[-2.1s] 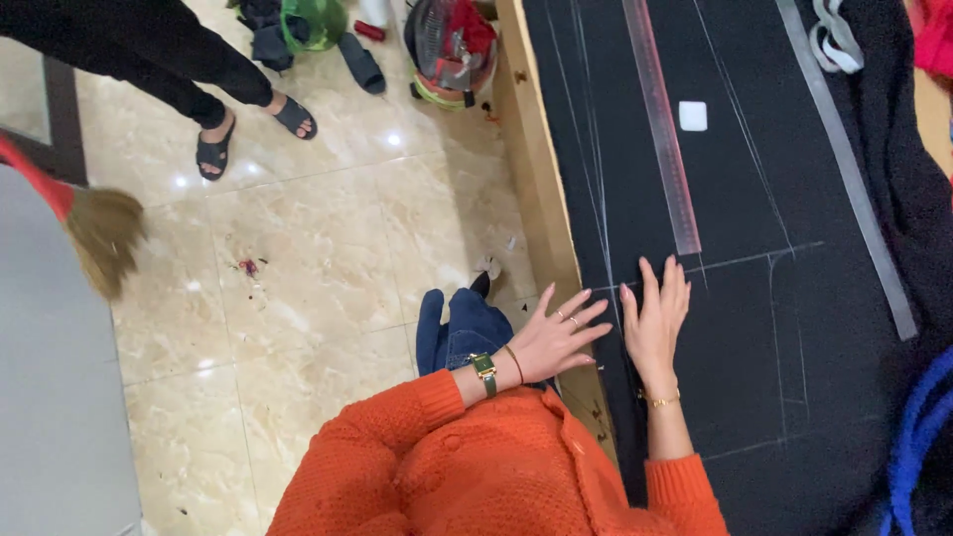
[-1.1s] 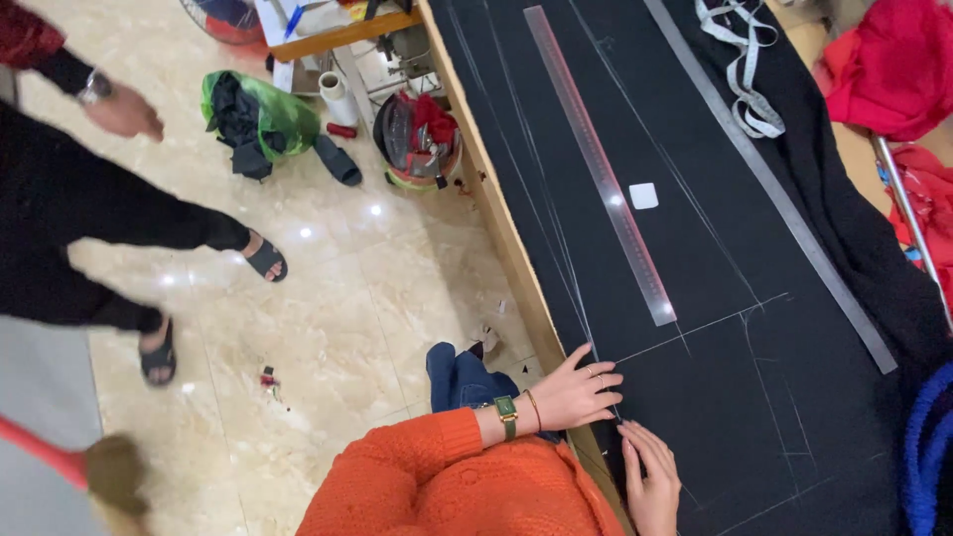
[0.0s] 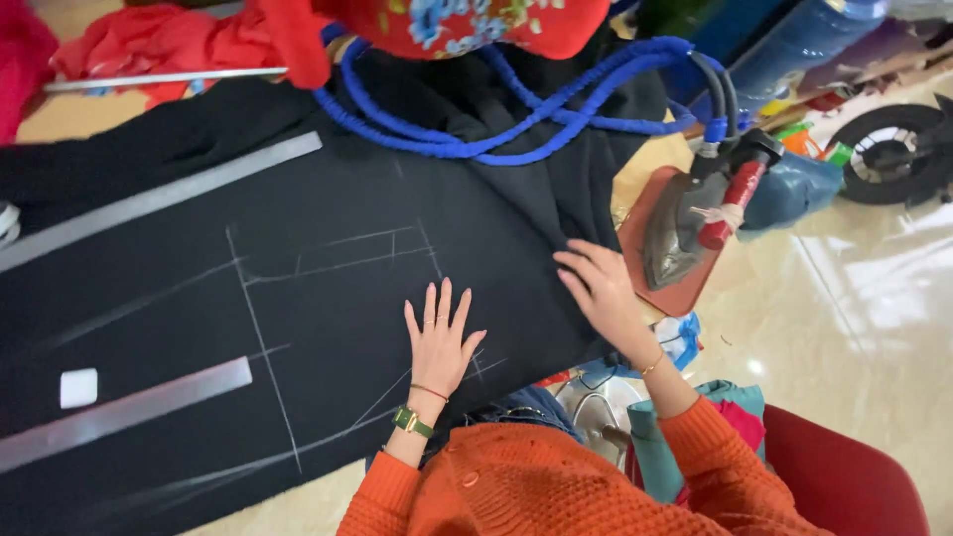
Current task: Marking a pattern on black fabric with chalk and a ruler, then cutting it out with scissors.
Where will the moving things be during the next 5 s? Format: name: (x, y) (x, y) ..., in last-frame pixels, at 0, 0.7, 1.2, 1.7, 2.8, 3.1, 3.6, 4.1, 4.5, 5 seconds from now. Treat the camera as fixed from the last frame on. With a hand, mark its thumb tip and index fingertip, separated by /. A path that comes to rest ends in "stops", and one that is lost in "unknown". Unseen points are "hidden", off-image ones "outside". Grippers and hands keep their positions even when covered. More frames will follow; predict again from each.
black fabric with chalk lines: (313, 320) (320, 287) (376, 294) (373, 276) (372, 290) (292, 287) (277, 308) (261, 340) (278, 347) (249, 322)
red floral garment: (454, 22) (454, 22) outside outside outside outside outside outside outside hidden
left hand: (486, 331)/(470, 291) (573, 116)/(613, 73) unknown
right hand: (563, 271)/(556, 256) outside (564, 70)/(621, 39) (497, 144)/(484, 138) (519, 198)/(542, 159) (491, 163)/(506, 134) (410, 109)/(425, 81) (276, 149)/(258, 110) (277, 154)/(268, 122) (184, 252)/(160, 221)

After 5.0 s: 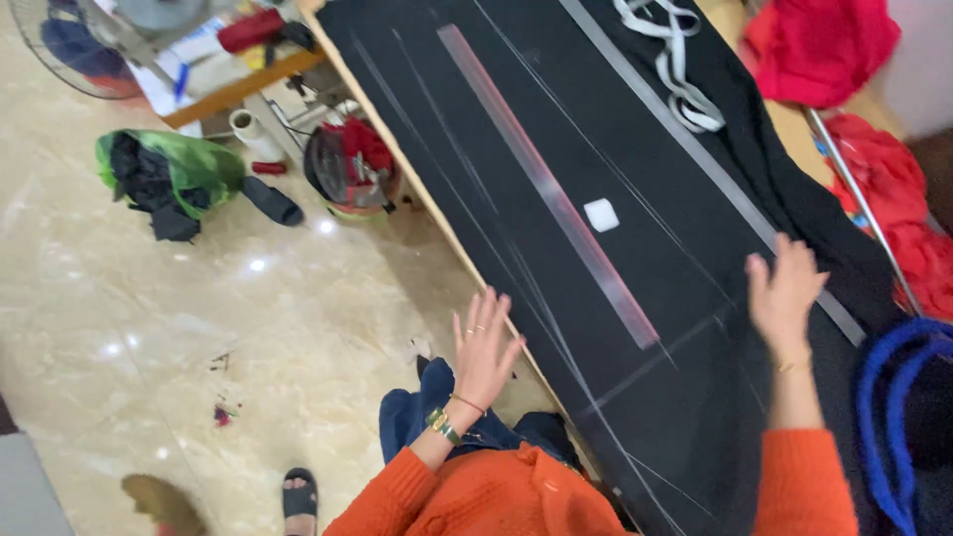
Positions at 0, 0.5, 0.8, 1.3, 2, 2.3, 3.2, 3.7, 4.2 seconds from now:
wooden drawer: hidden (431, 221) (431, 211) (422, 241) (403, 249) (393, 234) (438, 233) (451, 234) hidden
large tailor's scissors: hidden hidden hidden hidden (426, 292) (420, 278) (519, 315) (540, 332) (600, 312)
left hand: (517, 335)/(503, 296) (437, 241)/(435, 229) (438, 221)/(438, 222) (397, 251)/(403, 237) (364, 267)/(364, 264) (358, 268)/(360, 268) (428, 245)/(427, 227) (487, 283)/(482, 257) (495, 283)/(496, 281)
right hand: (753, 263)/(776, 239) (542, 314)/(552, 280) (537, 350)/(548, 322) (530, 404)/(536, 374) (453, 354)/(458, 324) (460, 331)/(454, 290) (507, 374)/(539, 354) (511, 385)/(541, 377) (573, 352)/(602, 347)

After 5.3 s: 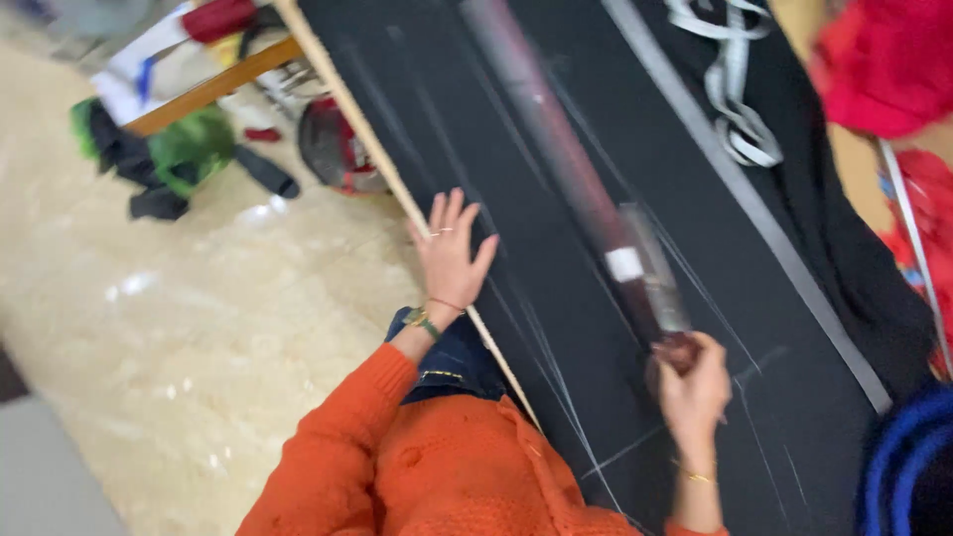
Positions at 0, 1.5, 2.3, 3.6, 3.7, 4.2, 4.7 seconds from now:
black fabric with chalk lines: (655, 328) (655, 328) (655, 328) (663, 395) stops
large tailor's scissors: (663, 305) outside outside outside outside outside outside
left hand: (494, 238)/(477, 206) (542, 427)/(583, 400) outside outside stops
right hand: (659, 350)/(691, 336) outside outside outside outside outside outside

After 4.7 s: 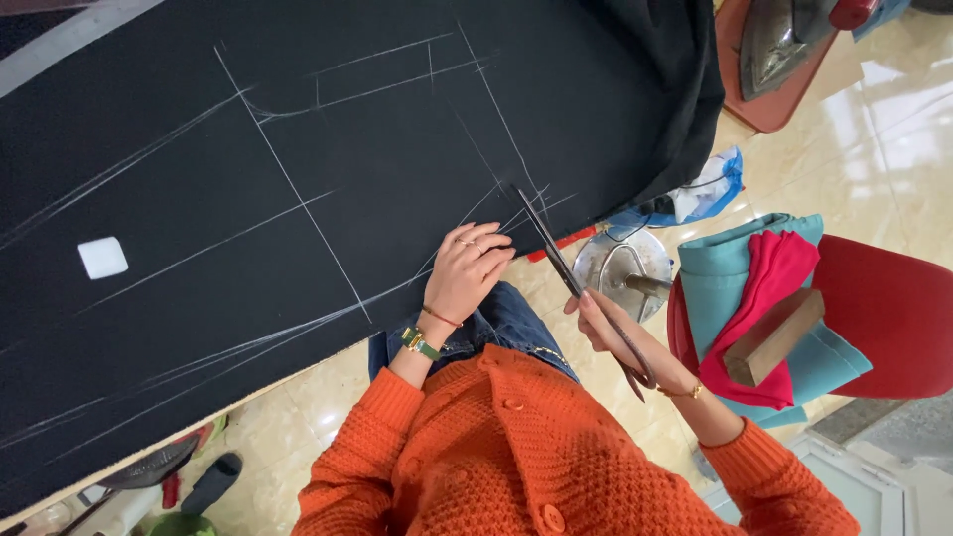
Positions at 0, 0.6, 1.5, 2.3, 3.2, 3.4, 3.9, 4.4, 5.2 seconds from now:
black fabric with chalk lines: (313, 205) (317, 212) (322, 221) (327, 225) (332, 219) (331, 219) (326, 225) (325, 223) (325, 210)
large tailor's scissors: (576, 287) (557, 261) (529, 212) (513, 184) (507, 197) (503, 216) (455, 188) (436, 159) (462, 170)
left hand: (509, 258)/(515, 252) (509, 255)/(511, 251) (505, 256)/(508, 253) (508, 256)/(509, 252) (392, 231)/(392, 227) (368, 233)/(370, 230) (358, 249)/(355, 247) (349, 258)/(340, 255) (393, 251)/(386, 249)
right hand: (580, 288)/(573, 319) (553, 261)/(554, 294) (519, 212)/(529, 251) (504, 182)/(514, 211) (514, 183)/(513, 246) (521, 206)/(489, 238) (460, 183)/(436, 209) (435, 152)/(417, 186) (468, 148)/(443, 201)

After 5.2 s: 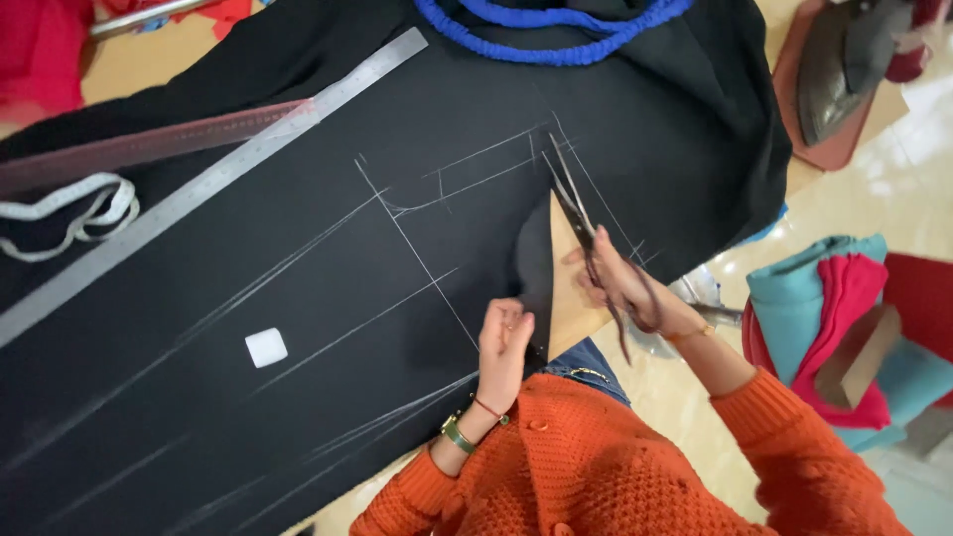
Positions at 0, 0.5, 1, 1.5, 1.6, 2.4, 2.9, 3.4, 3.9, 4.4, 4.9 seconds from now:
black fabric with chalk lines: (410, 275) (433, 266) (500, 239) (512, 238) (513, 236) (546, 213) (545, 214) (543, 213) (545, 215) (536, 213) (531, 212)
large tailor's scissors: (591, 241) (675, 234) (718, 241) (720, 234) (720, 231) (687, 226) (686, 234) (682, 234) (663, 255) (652, 268) (639, 282)
left hand: (529, 317)/(522, 315) (621, 300)/(615, 295) (619, 331)/(628, 323) (634, 304)/(636, 296) (631, 296)/(635, 293) (631, 288)/(639, 297) (635, 290)/(644, 300) stops
right hand: (600, 224)/(570, 268) (687, 215)/(687, 277) (752, 230)/(717, 249) (756, 236)/(703, 231) (755, 235)/(701, 229) (723, 232)/(694, 234) (710, 239)/(696, 242) (704, 233)/(708, 235) (688, 253)/(684, 257) (668, 267)/(687, 265) (651, 288)/(675, 280)

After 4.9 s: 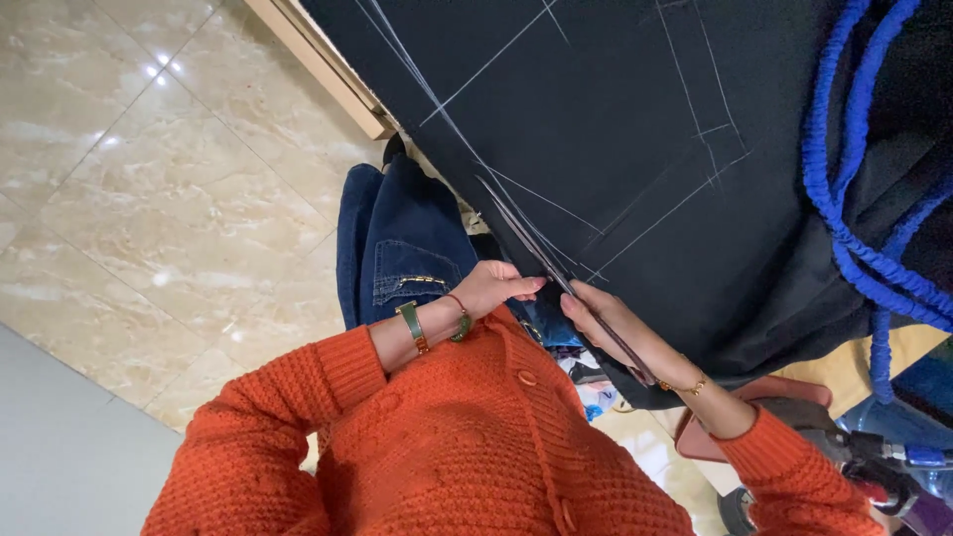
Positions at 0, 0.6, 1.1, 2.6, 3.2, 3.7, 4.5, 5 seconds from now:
black fabric with chalk lines: (625, 141) (623, 140) (619, 126) (631, 106) (597, 72) (570, 41) outside outside
large tailor's scissors: (563, 280) (535, 250) (507, 223) (444, 151) (443, 132) (453, 147) (413, 150) (430, 150)
left hand: (546, 287)/(533, 297) (538, 288)/(527, 298) (534, 290)/(522, 297) (530, 284)/(517, 291) (461, 245)/(456, 239) unknown
right hand: (560, 293)/(571, 317) (537, 268)/(549, 291) (509, 246)/(523, 270) (436, 154)/(455, 198) (456, 149)/(451, 178) (444, 157)/(454, 202) (392, 170)/(421, 212) (418, 175)/(428, 167)

